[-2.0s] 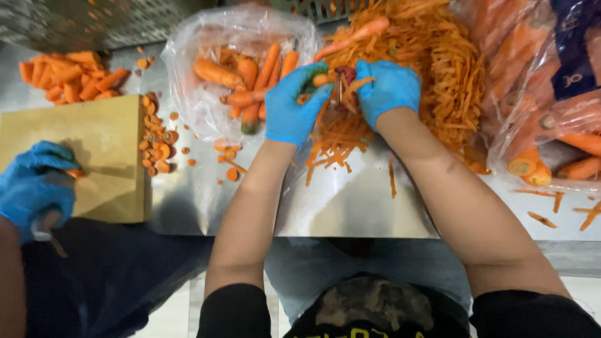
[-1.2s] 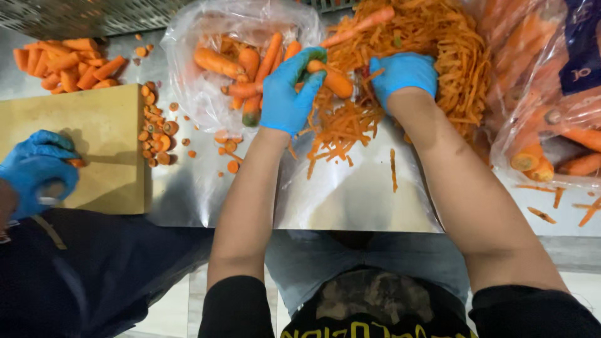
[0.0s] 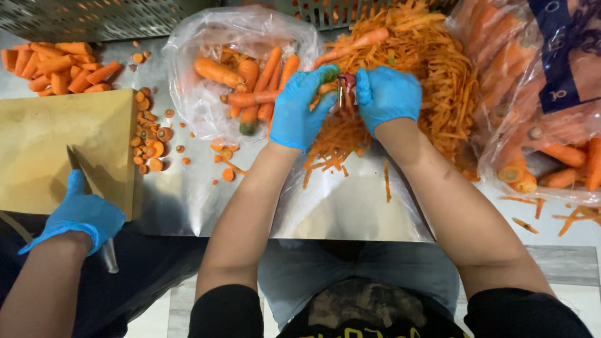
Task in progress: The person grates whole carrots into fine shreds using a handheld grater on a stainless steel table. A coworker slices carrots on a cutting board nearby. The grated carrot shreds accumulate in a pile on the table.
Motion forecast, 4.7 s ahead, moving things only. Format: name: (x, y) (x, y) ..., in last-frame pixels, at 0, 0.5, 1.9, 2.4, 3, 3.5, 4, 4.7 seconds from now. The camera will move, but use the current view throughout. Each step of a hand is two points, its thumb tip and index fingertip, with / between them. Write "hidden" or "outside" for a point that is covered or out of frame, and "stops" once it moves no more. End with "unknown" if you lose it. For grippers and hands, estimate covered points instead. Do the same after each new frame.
red handheld peeler: (347, 92) (344, 86) (359, 86) (349, 85) (356, 96) (345, 98) (354, 98) (349, 95)
short thick carrot: (329, 87) (322, 84) (331, 87) (337, 99) (330, 90) (329, 116) (331, 109) (325, 105)
left hand: (328, 95)/(325, 69) (320, 89)/(322, 63) (310, 88)/(329, 69) (311, 108)/(344, 85) (335, 103)/(333, 64) (322, 128)/(317, 107) (324, 120)/(313, 114) (317, 117)/(311, 108)
right hand: (358, 73)/(367, 88) (356, 67)/(365, 85) (364, 66)/(376, 80) (355, 80)/(362, 85) (363, 84)/(374, 103) (361, 93)/(373, 100) (358, 86)/(371, 96) (356, 84)/(368, 95)

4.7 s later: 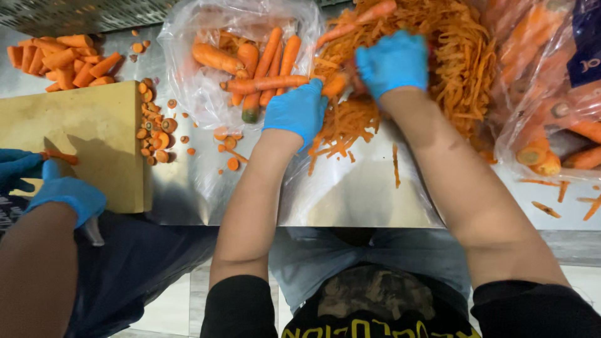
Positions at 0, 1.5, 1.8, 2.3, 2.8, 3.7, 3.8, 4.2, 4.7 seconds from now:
red handheld peeler: (355, 75) (361, 75) (360, 72) (351, 79) (346, 77) (368, 71) (367, 70) (362, 70) (352, 72)
short thick carrot: (332, 87) (336, 92) (336, 90) (326, 90) (324, 99) (203, 30) (138, 47) hidden hidden
slender carrot: (268, 84) (268, 84) (268, 84) (268, 84) (268, 84) (268, 84) (268, 84) (268, 84) (290, 60)
left hand: (324, 101)/(316, 92) (337, 113)/(322, 91) (334, 107)/(322, 81) (322, 105)/(310, 99) (317, 115)/(304, 93) (209, 43)/(181, 31) (147, 48)/(111, 43) (200, 47)/(190, 40) (297, 61)/(285, 35)
right hand: (362, 63)/(376, 73) (364, 48)/(379, 61) (374, 40)/(387, 55) (363, 64)/(373, 69) (359, 62)/(370, 66) (375, 41)/(388, 53) (374, 39)/(389, 51) (370, 40)/(385, 55) (363, 43)/(377, 62)

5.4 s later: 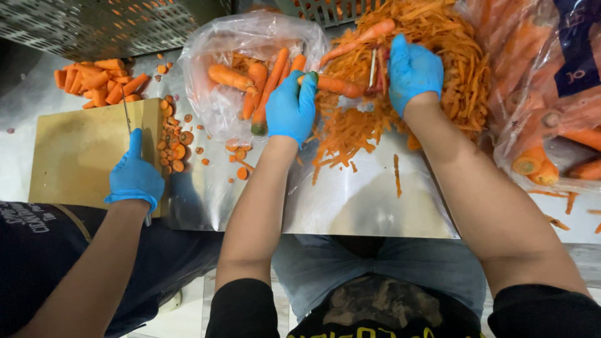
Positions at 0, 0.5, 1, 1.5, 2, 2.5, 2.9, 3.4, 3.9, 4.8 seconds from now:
red handheld peeler: (377, 70) (356, 89) (367, 89) (363, 88) (367, 85) (365, 79) (363, 82) (350, 92) (368, 87) (349, 84)
slender carrot: (333, 85) (338, 101) (338, 102) (337, 107) (332, 92) (334, 82) (329, 89) (336, 94) (332, 93) (333, 85)
left hand: (314, 74)/(310, 81) (332, 91)/(325, 103) (331, 103)/(322, 104) (333, 118)/(316, 115) (324, 97)/(308, 86) (324, 86)/(322, 70) (321, 85)/(318, 72) (329, 98)/(332, 80) (323, 90)/(322, 77) (329, 85)/(319, 70)
right hand: (394, 40)/(390, 58) (366, 69)/(380, 90) (365, 79)/(375, 99) (364, 64)/(383, 76) (375, 59)/(394, 76) (375, 58)/(387, 79) (372, 62)/(381, 82) (369, 60)/(380, 76) (371, 67)/(388, 85) (362, 60)/(374, 80)

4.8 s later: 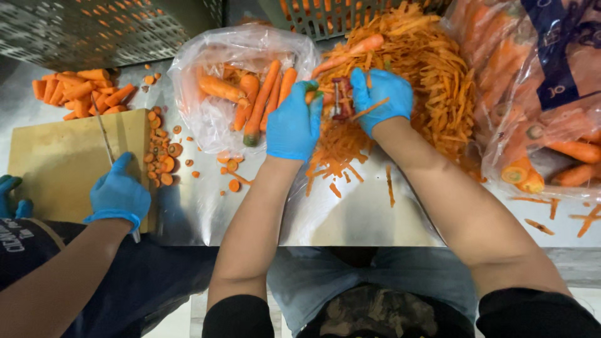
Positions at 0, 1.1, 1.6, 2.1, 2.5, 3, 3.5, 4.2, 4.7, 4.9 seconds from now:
red handheld peeler: (343, 98) (355, 100) hidden hidden hidden hidden (374, 90) stops
left hand: (321, 99)/(312, 84) (312, 97)/(303, 91) (292, 106)/(285, 105) unknown
right hand: (353, 75)/(364, 93) (364, 76)/(374, 86) (395, 199)/(391, 194) (461, 283)/(464, 278) (433, 291)/(443, 273) (441, 287)/(446, 272) (445, 267)/(456, 251) (446, 268)/(456, 254) (449, 269)/(458, 257) (448, 267)/(462, 252)

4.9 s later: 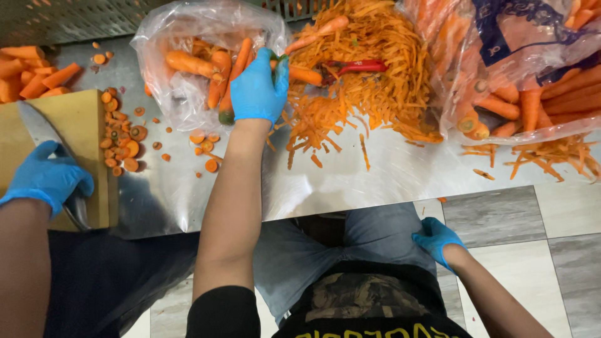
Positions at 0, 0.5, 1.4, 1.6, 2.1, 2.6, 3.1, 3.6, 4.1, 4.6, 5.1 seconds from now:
red handheld peeler: (342, 69) (342, 69) (342, 69) (335, 79) (320, 82) (318, 77) (317, 82) (313, 81) (323, 85) (314, 86) (323, 82)
slender carrot: (298, 72) (297, 73) (299, 72) (299, 75) (305, 80) (303, 77) (304, 81) (300, 86) (310, 85) (315, 93) (302, 94)
left hand: (285, 62)/(273, 61) (281, 64)/(270, 58) (282, 63)/(276, 54) (281, 66)/(279, 53) (311, 82)/(302, 67) (297, 78)/(294, 66) (299, 85)/(297, 74) (286, 92)/(287, 82) (300, 109)/(301, 98) (318, 106)/(316, 67) (291, 107)/(282, 101)
right hand: (414, 235)/(422, 221) (414, 253)/(424, 240) (393, 169)/(378, 154) (345, 78)/(348, 68) (333, 59)/(336, 78) (331, 56)/(338, 75) (325, 61)/(334, 77) (322, 61)/(333, 76) (321, 77)/(327, 83) (321, 70)/(336, 83) (335, 52)/(340, 70)

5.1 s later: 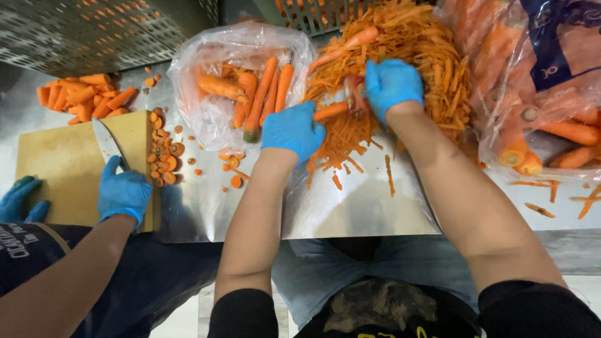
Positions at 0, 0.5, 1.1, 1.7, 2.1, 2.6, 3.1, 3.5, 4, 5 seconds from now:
red handheld peeler: (356, 94) (351, 93) (353, 97) (363, 91) (356, 90) (343, 105) (361, 99) (364, 96) (345, 101) (352, 97)
slender carrot: (329, 111) (321, 103) (329, 115) (335, 107) (329, 106) (325, 117) (335, 110) (330, 110) (321, 104) (146, 88)
left hand: (316, 126)/(308, 118) (310, 124)/(295, 115) (310, 129)/(309, 126) (320, 127)/(314, 122) (321, 128)/(315, 115) (321, 127)/(310, 122) (324, 123)/(316, 121) (318, 118)/(313, 123) (309, 112)/(309, 119) (258, 91)/(235, 71)
right hand: (367, 63)/(375, 80) (367, 67)/(381, 82) (347, 78)/(369, 90) (343, 83)/(359, 97) (354, 69)/(376, 81) (345, 82)/(366, 91) (351, 88)/(371, 102) (346, 82)/(367, 94) (351, 77)/(373, 86) (353, 78)/(373, 87)

